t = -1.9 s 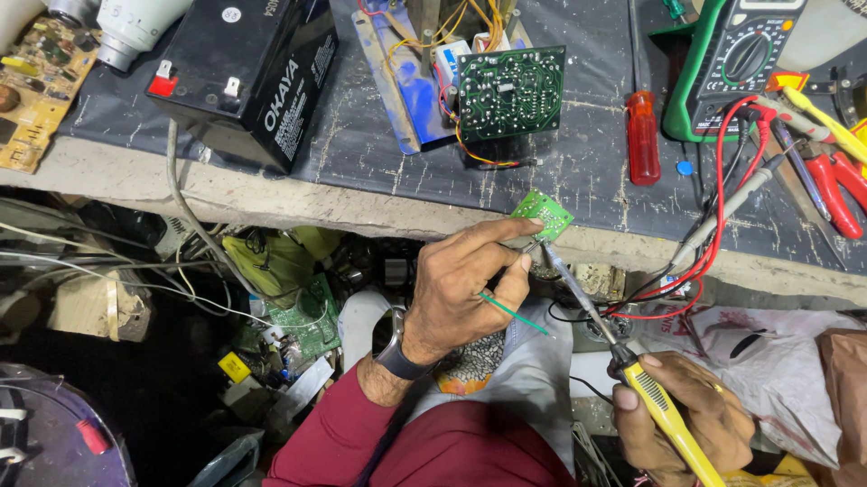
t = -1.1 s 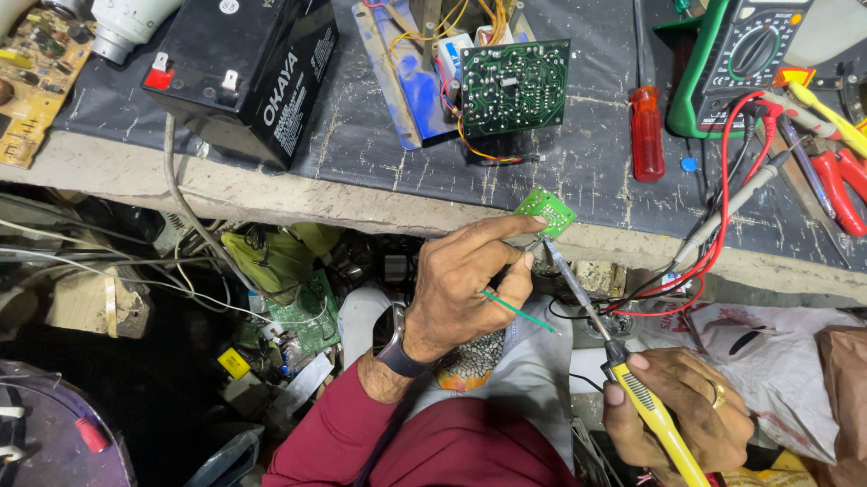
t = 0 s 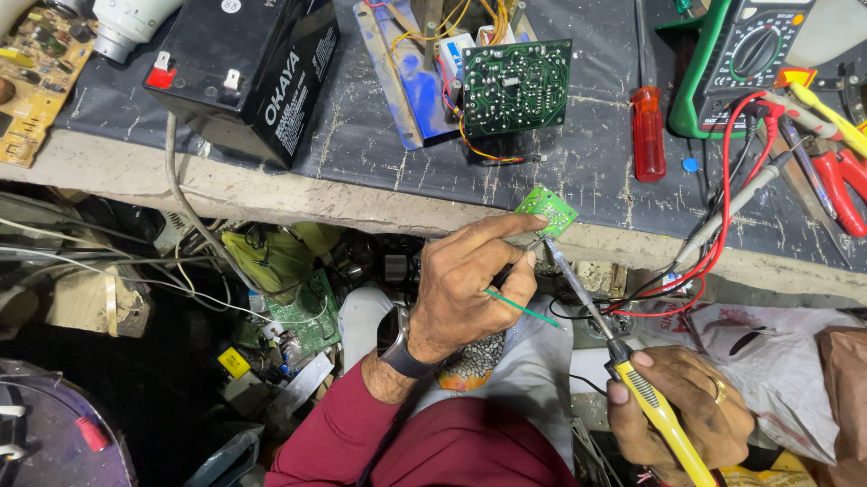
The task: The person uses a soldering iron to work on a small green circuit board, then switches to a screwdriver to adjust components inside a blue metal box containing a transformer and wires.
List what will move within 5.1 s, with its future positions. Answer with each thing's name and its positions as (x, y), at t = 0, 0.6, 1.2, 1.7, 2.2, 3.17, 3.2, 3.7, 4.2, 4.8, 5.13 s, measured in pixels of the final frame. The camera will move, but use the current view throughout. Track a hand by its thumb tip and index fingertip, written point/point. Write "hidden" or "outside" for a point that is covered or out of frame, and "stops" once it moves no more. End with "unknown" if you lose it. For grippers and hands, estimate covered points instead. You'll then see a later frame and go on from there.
yellow soldering iron: (629, 372) (643, 372) (667, 371) (696, 329) (698, 301) (666, 254) (671, 256) (737, 295) (703, 343) (649, 370) (642, 365)
thin green wire: (520, 307) (523, 307) (521, 307) (523, 308) (537, 304) (559, 279) (556, 276) (539, 261) (535, 254) stops
left hand: (527, 257)/(519, 259) (528, 258)/(519, 261) (526, 259)/(519, 262) (524, 262)/(518, 262) (540, 271)/(525, 268) (548, 291)/(535, 280) (547, 287)/(534, 280) (531, 273)/(524, 276) stops
right hand: (614, 376)/(625, 380) (636, 377)/(666, 359) (661, 384)/(699, 358) (629, 351)/(700, 336) (588, 322)/(708, 306) (587, 288)/(676, 246) (591, 286)/(682, 246) (662, 311)/(743, 296) (697, 370)/(722, 329) (643, 379)/(669, 358) (637, 373)/(657, 354)

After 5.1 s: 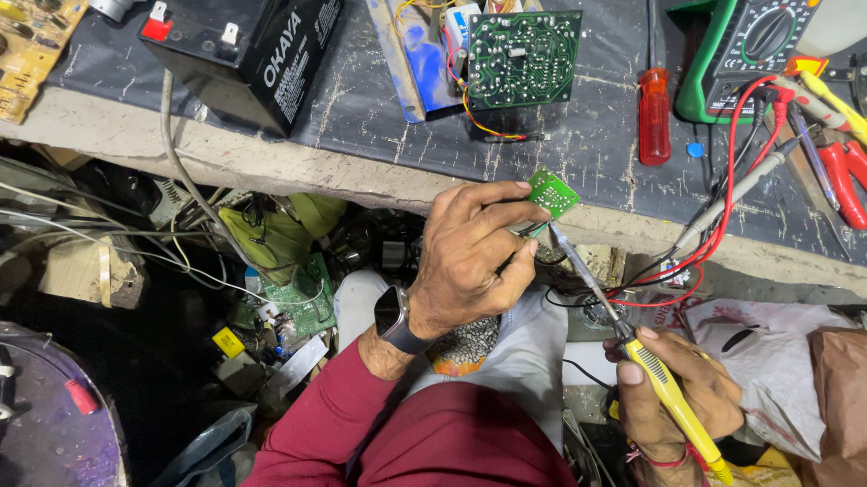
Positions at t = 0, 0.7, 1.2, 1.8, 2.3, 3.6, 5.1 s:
yellow soldering iron: (635, 349) (641, 347) (638, 347) (638, 352) (635, 351) (866, 457) outside
left hand: (526, 244)/(520, 249) (529, 243)/(524, 247) (530, 241)/(522, 248) (531, 242)/(525, 247) (530, 241)/(525, 248) (542, 238)/(532, 243) (536, 259)/(523, 263)
right hand: (630, 356)/(651, 339) (637, 358)/(659, 338) (631, 354)/(652, 337) (630, 358)/(660, 341) (632, 362)/(657, 347) outside (573, 247)/(535, 176)

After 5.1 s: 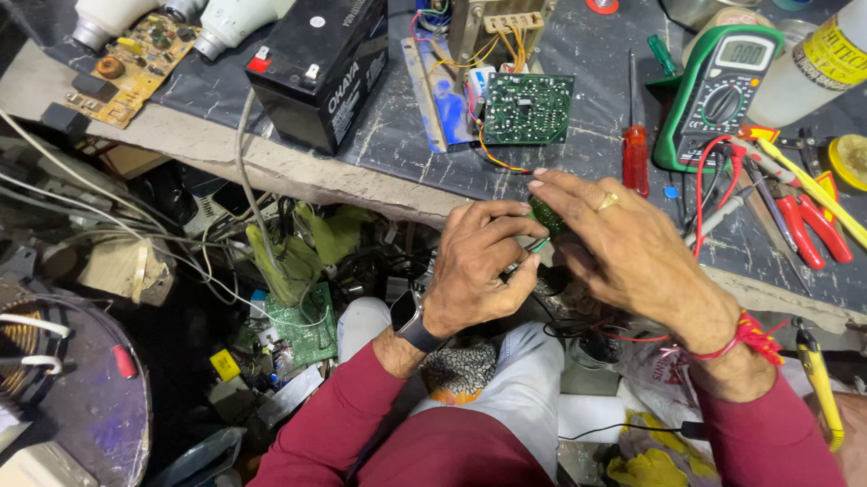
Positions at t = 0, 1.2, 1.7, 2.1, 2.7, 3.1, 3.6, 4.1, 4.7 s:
small green circuit board: (547, 214) (600, 290) (624, 290) (634, 244) (604, 196) (602, 184) stops
thin green wire: hidden (509, 314) (530, 275) (538, 252) (514, 207) (513, 224) stops
left hand: (532, 261)/(521, 263) (479, 310)/(504, 283) (398, 267)/(432, 255) (367, 240)/(386, 228) (344, 245)/(362, 216) (466, 259)/(478, 230) (457, 204)/(463, 180) (445, 167)/(445, 146) (438, 158)/(435, 134)
right hand: (563, 251)/(533, 186) (602, 323)/(612, 270) (627, 314)/(636, 272) (633, 271)/(647, 228) (610, 231)/(640, 174) (523, 258)/(535, 215) (529, 199)/(528, 187) (507, 170)/(517, 164) (568, 22)/outside

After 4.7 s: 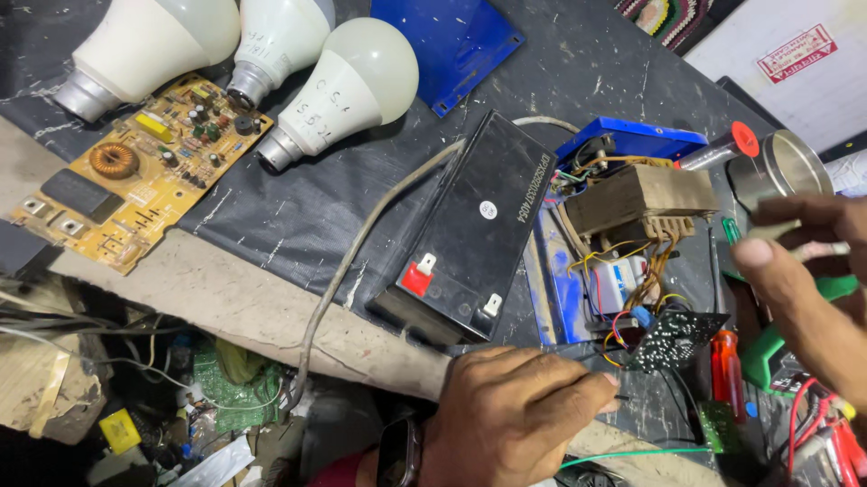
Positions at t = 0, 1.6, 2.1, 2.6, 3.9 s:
blue metal box with transformer and wires: (630, 226) (634, 226) (628, 223) (623, 219) (640, 251)
right hand: (736, 252)/(776, 215) (716, 164)/(690, 157) (684, 184)/(673, 169) (665, 206)/(695, 140) (656, 253)/(755, 138)

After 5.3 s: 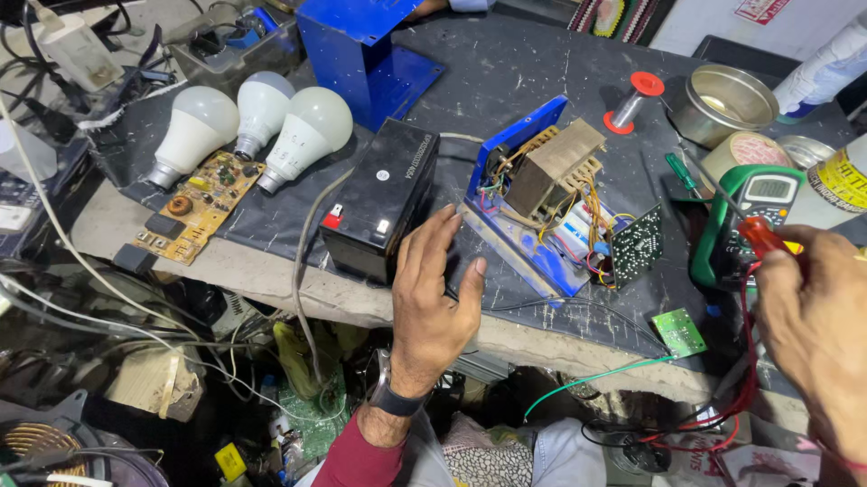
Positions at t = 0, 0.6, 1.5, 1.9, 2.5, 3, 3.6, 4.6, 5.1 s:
red-handled screwdriver: (752, 227) (744, 319) (576, 301) (533, 296) (519, 282) (537, 276) (578, 274) (542, 267) (555, 270)
left hand: (480, 263)/(458, 217) (537, 258)/(533, 241) (529, 239)/(529, 230) (512, 230)/(516, 220) (500, 225)/(512, 214) (507, 228)/(508, 214) (536, 246)/(537, 208) (524, 240)/(525, 201) (534, 250)/(526, 200)
right hand: (779, 264)/(786, 262) (786, 357)/(766, 336) (585, 343)/(582, 299) (524, 355)/(542, 294) (513, 335)/(527, 273) (536, 323)/(558, 269) (593, 310)/(600, 277) (537, 315)/(563, 267) (558, 315)/(575, 264)

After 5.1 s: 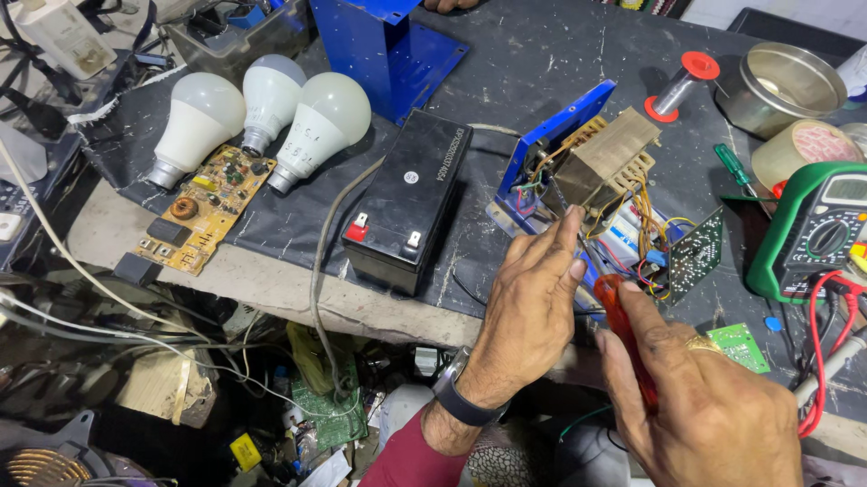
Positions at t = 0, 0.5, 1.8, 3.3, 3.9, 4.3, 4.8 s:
red-handled screwdriver: (607, 287) (601, 296) (585, 308) (583, 315) (621, 342) outside outside
left hand: (581, 263)/(572, 206) (579, 267)/(573, 212) (561, 268)/(570, 212) (562, 267)/(569, 212) (574, 270)/(578, 220) (576, 262)/(553, 200) (624, 81)/(581, 93)
right hand: (610, 339)/(634, 283) (600, 357)/(606, 300) (571, 364)/(605, 313) (570, 364)/(598, 311) (627, 390)/(653, 349) outside outside

